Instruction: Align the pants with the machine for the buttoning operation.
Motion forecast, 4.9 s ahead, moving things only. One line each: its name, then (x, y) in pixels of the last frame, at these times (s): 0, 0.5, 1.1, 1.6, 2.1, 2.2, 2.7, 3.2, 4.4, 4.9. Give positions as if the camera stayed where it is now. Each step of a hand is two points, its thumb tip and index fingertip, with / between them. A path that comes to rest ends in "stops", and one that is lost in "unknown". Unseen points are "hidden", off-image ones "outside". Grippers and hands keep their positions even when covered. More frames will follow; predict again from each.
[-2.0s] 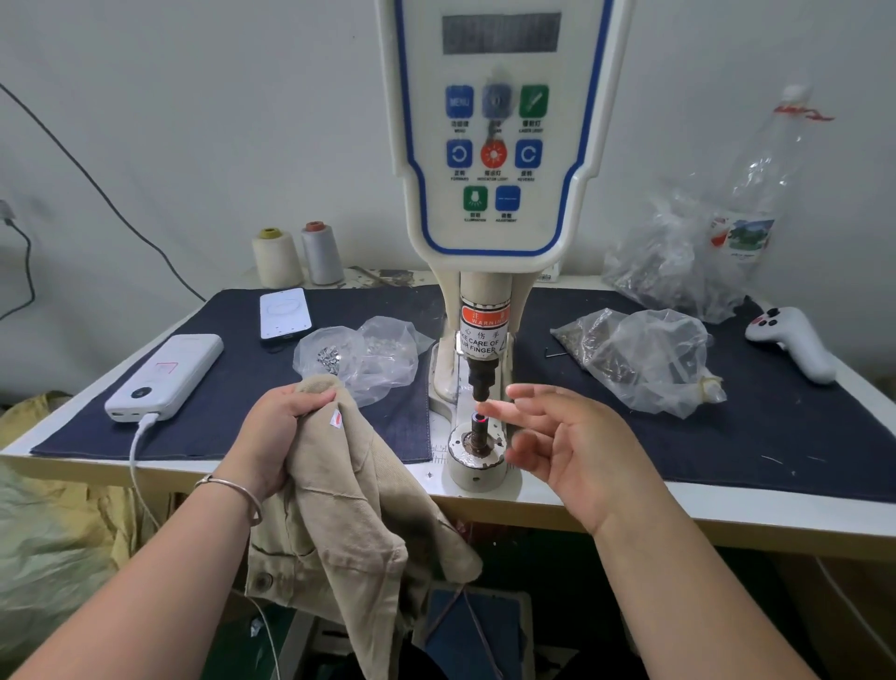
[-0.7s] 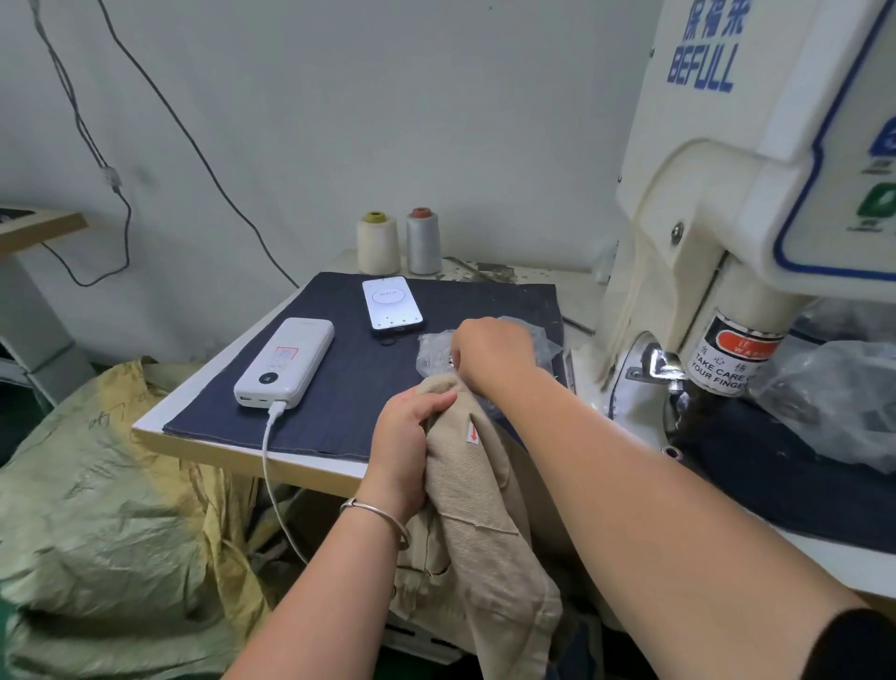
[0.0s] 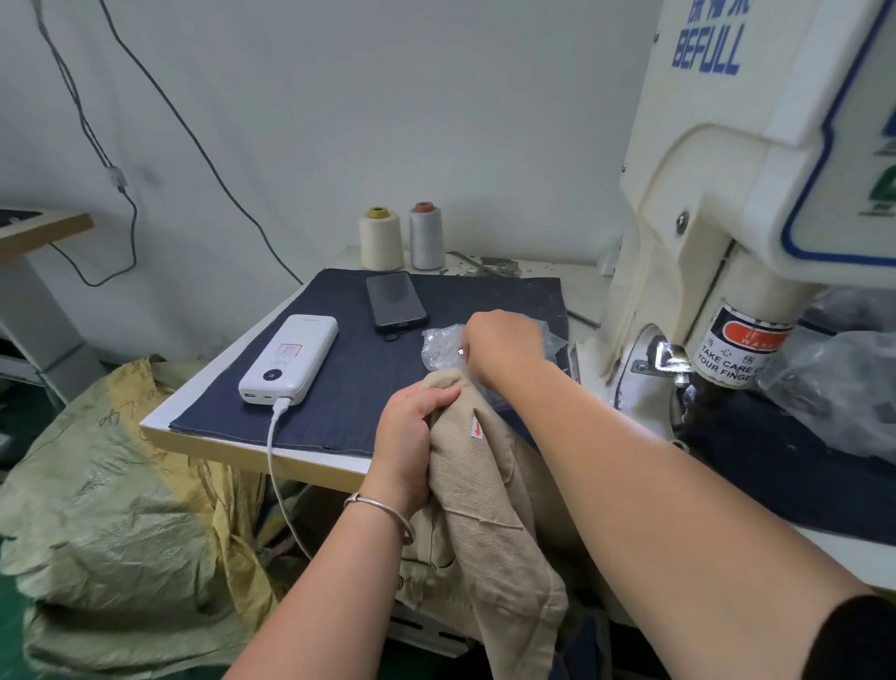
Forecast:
khaki pants: (484, 533) (486, 532) (485, 533) (485, 534) (480, 533) (479, 531) (500, 543) (501, 542) (504, 543) outside
small metal button tack: hidden hidden hidden hidden hidden hidden (762, 476) (700, 435) (698, 456) (698, 456)
left hand: (459, 392)/(473, 395) (460, 391)/(476, 396) (460, 392)/(477, 397) (459, 392)/(476, 397) (459, 392)/(480, 396) (463, 394)/(484, 392) (455, 390)/(476, 390) (458, 389)/(481, 394) (459, 391)/(479, 395) (685, 595)/(663, 592)
right hand: (485, 350)/(473, 350) (489, 350)/(476, 349) (486, 353)/(474, 351) (492, 359)/(478, 355) (505, 345)/(488, 351) (503, 343)/(491, 348) (750, 482)/(752, 483) (684, 428)/(709, 439) (721, 428)/(725, 428) (834, 657)/(803, 526)

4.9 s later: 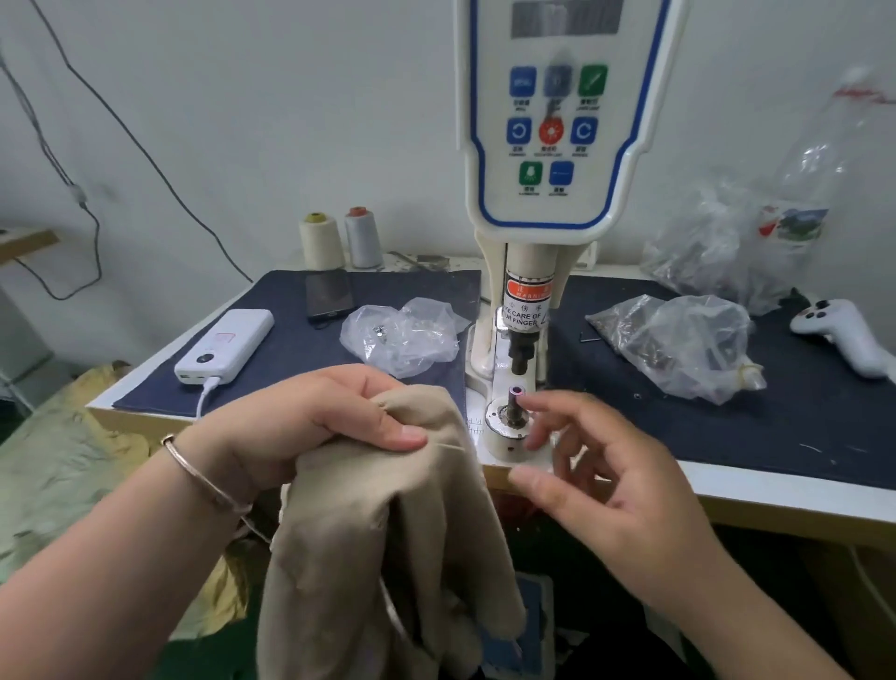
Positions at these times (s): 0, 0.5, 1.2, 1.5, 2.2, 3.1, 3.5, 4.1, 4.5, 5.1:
khaki pants: (392, 540) (536, 579) (556, 554) (550, 551) (511, 500) (512, 486) stops
left hand: (412, 449)/(423, 462) (434, 570)/(476, 529) (523, 451)/(508, 458) (516, 502)/(520, 485) (482, 390)/(488, 407) (474, 386)/(425, 408) (477, 398)/(430, 420) (473, 399)/(437, 424) (473, 397)/(434, 421) (453, 406)/(436, 421)
right hand: (501, 480)/(510, 408) (639, 566)/(559, 496) (632, 458)/(588, 447) (627, 432)/(578, 445) (552, 376)/(536, 412) (558, 367)/(597, 402) (558, 372)/(595, 404) (564, 374)/(597, 409) stops

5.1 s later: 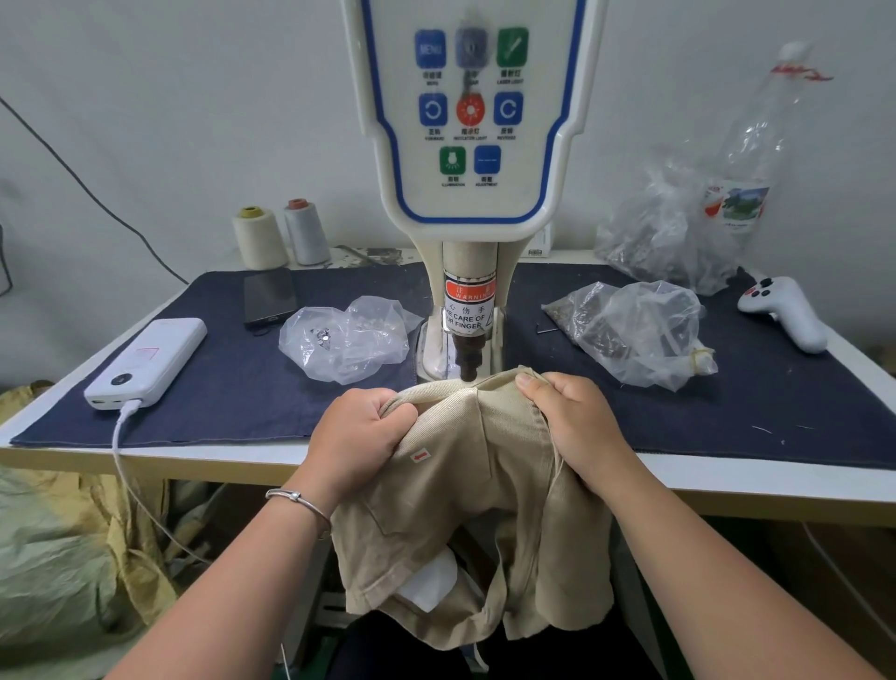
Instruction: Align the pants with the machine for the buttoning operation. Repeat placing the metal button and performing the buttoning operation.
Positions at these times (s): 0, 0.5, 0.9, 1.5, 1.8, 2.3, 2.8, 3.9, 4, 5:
khaki pants: (472, 502) (472, 504) (471, 524) (476, 572) (528, 635) (552, 648) (596, 602) (340, 503) stops
left hand: (403, 415)/(385, 433) (406, 413)/(382, 430) (403, 402)/(367, 432) (367, 468)/(360, 457) (474, 515)/(493, 460) (494, 574)/(490, 564) (458, 598)/(502, 566) (345, 373)/(339, 398) (343, 372)/(338, 397) (339, 370)/(339, 388)
right hand: (519, 373)/(552, 412) (517, 372)/(545, 414) (504, 373)/(490, 409) (546, 432)/(501, 466) (469, 464)/(445, 480) (656, 679)/(627, 592) (579, 436)/(597, 435) (624, 342)/(632, 342) (620, 344)/(627, 342) (612, 358)/(630, 348)

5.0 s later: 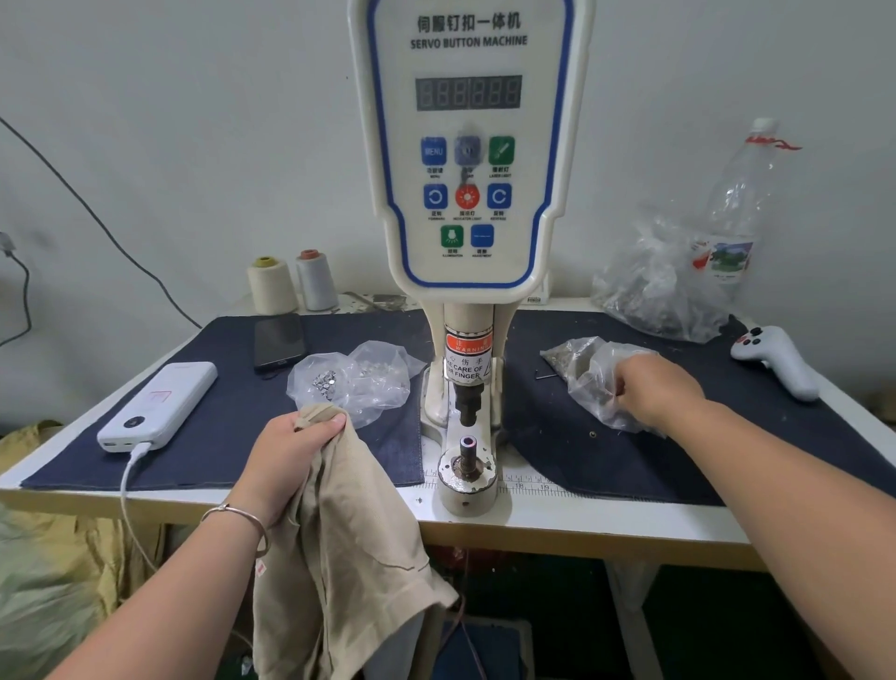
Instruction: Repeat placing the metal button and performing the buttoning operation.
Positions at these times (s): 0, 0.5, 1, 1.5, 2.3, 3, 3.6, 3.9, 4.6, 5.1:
small metal button cap: hidden hidden hidden hidden (572, 412) (546, 426) (532, 420) (487, 422) (474, 426) (469, 425)
right hand: (608, 405)/(626, 395) (615, 411)/(630, 399) (633, 398)/(627, 398) (645, 395)/(631, 398) (579, 417)/(570, 412) (549, 432)/(546, 424) (531, 424)/(532, 416) (488, 430)/(486, 420) (476, 429)/(476, 413) (488, 430)/(482, 414)

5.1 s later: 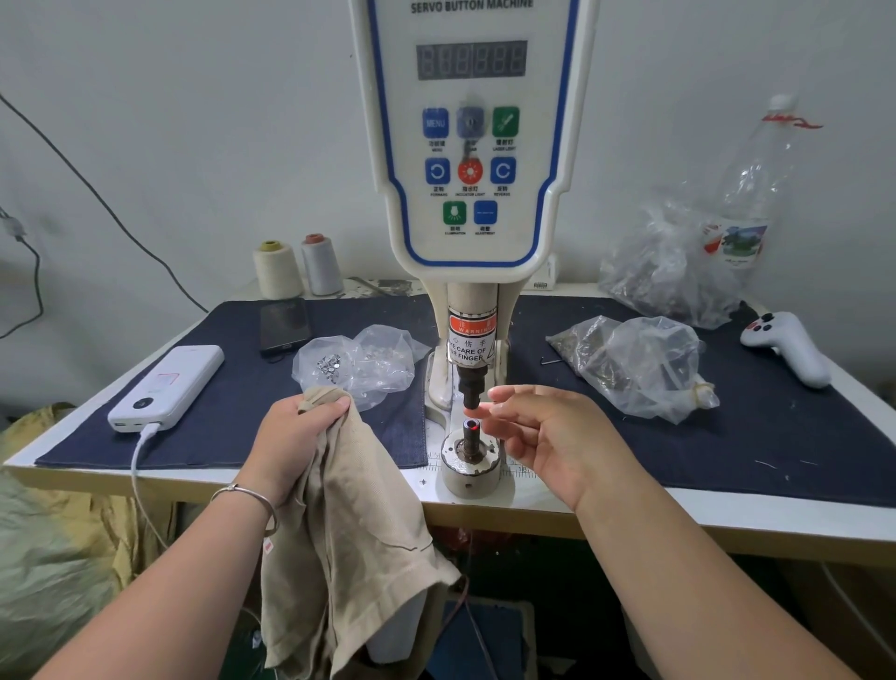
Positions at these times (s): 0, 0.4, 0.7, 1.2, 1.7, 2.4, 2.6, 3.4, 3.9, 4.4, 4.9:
left hand: (347, 397)/(343, 417) (346, 397)/(341, 418) (347, 397)/(342, 417) (346, 397)/(344, 417) (347, 397)/(341, 419) (345, 397)/(342, 418) (346, 397)/(340, 418) (345, 397)/(343, 415) (339, 404)/(323, 427) (337, 396)/(321, 419) (328, 394)/(313, 419)
right hand: (491, 413)/(485, 396) (489, 408)/(483, 393) (488, 408)/(482, 393) (488, 409)/(482, 392) (496, 413)/(488, 397) (491, 409)/(483, 398) (490, 408)/(483, 399) (508, 398)/(495, 396) (329, 364)/(314, 357) (339, 356)/(335, 348) (338, 363)/(340, 353)

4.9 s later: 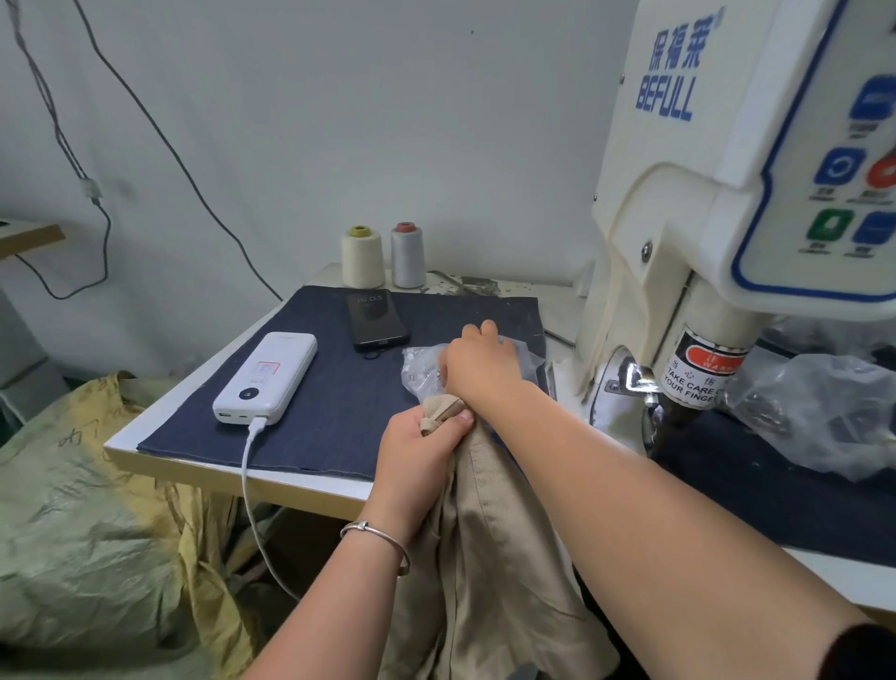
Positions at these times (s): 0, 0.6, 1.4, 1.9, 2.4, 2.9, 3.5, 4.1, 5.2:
khaki pants: (490, 561) (493, 559) (493, 561) (494, 562) (494, 560) (493, 561) (495, 560) (490, 565) (470, 553)
left hand: (470, 411)/(455, 438) (468, 410)/(459, 435) (470, 411)/(465, 430) (474, 411)/(468, 435) (469, 411)/(459, 438) (468, 412)/(464, 440) (469, 412)/(468, 437) (467, 412)/(463, 446) (464, 412)/(468, 414)
right hand: (449, 369)/(446, 357) (451, 366)/(443, 359) (458, 364)/(456, 352) (458, 365)/(456, 349) (463, 367)/(459, 352) (456, 368)/(457, 355) (453, 365)/(454, 359) (462, 358)/(458, 345) (789, 485)/(794, 492)

